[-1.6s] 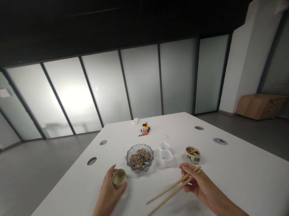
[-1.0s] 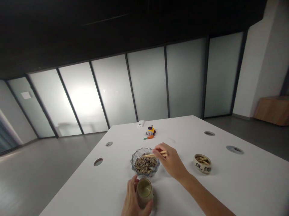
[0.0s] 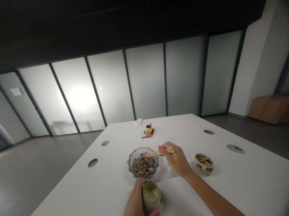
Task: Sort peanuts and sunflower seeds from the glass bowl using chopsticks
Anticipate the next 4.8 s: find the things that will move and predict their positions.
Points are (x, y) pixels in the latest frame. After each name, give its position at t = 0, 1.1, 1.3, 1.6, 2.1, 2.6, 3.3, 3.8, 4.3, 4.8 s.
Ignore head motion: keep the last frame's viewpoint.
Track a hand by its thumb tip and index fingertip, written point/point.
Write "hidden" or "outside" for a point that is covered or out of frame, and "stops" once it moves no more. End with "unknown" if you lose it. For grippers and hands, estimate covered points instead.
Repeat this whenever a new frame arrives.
pair of wooden chopsticks: (158, 153) (168, 153) (162, 154) (160, 157) (160, 157) (172, 162) (166, 157) (162, 157) (163, 155) (170, 151)
right hand: (158, 146)/(160, 154) (164, 144)/(167, 154) (158, 149)/(160, 157) (155, 152)/(156, 160) (155, 153)/(157, 161) (169, 154)/(174, 163) (162, 147)/(162, 154) (157, 151)/(157, 158) (159, 148)/(160, 158) (171, 139)/(172, 149)

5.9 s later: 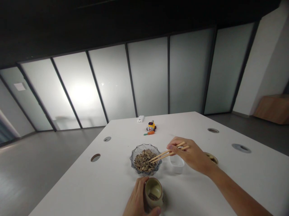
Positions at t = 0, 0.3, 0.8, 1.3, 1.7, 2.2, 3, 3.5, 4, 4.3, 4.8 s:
pair of wooden chopsticks: (169, 153) (165, 155) (164, 155) (164, 154) (164, 155) (176, 159) (165, 155) (165, 155) (176, 163) (175, 159) (163, 156)
right hand: (167, 144)/(168, 151) (163, 147)/(164, 154) (161, 149)/(163, 156) (163, 146)/(164, 155) (162, 148)/(163, 156) (177, 145)/(179, 154) (163, 146)/(164, 154) (162, 147)/(164, 155) (177, 146)/(179, 156) (174, 144)/(177, 155) (161, 149)/(163, 157)

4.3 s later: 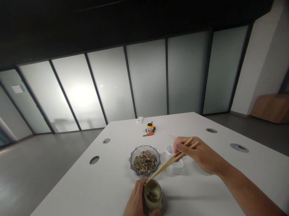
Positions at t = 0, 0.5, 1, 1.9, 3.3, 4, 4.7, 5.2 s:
pair of wooden chopsticks: (173, 160) (161, 157) (162, 157) (165, 154) (174, 163) (160, 158) (166, 153) (170, 162)
right hand: (172, 145)/(175, 156) (159, 150)/(162, 158) (159, 149)/(161, 157) (163, 147)/(164, 153) (176, 147)/(177, 157) (159, 151)/(161, 158) (170, 143)/(170, 150) (171, 145)/(171, 155)

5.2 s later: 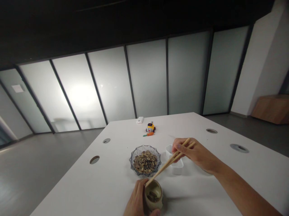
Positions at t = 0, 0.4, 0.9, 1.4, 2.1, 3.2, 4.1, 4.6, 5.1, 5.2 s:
pair of wooden chopsticks: (170, 162) (159, 158) (159, 159) (157, 158) (158, 158) (173, 157) (159, 158) (162, 156) (172, 168) (171, 160)
right hand: (172, 145)/(172, 155) (157, 152)/(158, 159) (157, 152)/(158, 160) (156, 154)/(156, 161) (157, 152)/(158, 160) (176, 143)/(178, 155) (157, 153)/(159, 162) (162, 147)/(163, 155) (171, 156)/(175, 164) (170, 148)/(173, 159)

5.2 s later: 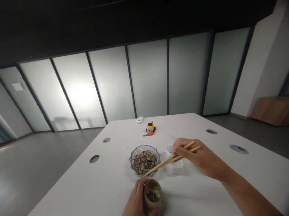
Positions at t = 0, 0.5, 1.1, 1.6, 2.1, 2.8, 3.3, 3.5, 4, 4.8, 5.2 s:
pair of wooden chopsticks: (171, 160) (162, 157) (162, 156) (163, 156) (171, 157) (161, 155) (160, 156) (160, 156) (161, 155) (161, 156) (169, 158)
right hand: (171, 148)/(174, 158) (158, 153)/(159, 160) (160, 152)/(160, 160) (161, 151)/(161, 159) (174, 143)/(174, 154) (161, 149)/(161, 156) (161, 149)/(161, 156) (160, 150)/(160, 157) (161, 148)/(161, 155) (162, 149)/(161, 155) (174, 144)/(174, 154)

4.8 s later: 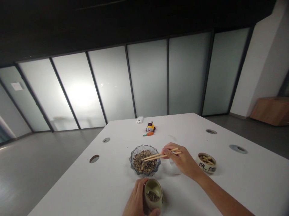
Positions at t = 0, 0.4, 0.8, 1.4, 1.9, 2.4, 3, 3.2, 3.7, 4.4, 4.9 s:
pair of wooden chopsticks: (161, 155) (169, 158) (170, 163) (164, 156) (163, 156) (171, 162) (167, 171) (169, 171) (167, 173) (183, 173) (171, 174)
right hand: (162, 149)/(161, 155) (174, 144)/(174, 154) (173, 149)/(173, 158) (160, 151)/(162, 159) (161, 153)/(161, 160) (174, 157)/(171, 163) (167, 171)/(163, 176) (170, 171)/(167, 176) (167, 174)/(164, 178) (190, 159)/(188, 170) (170, 174)/(168, 179)

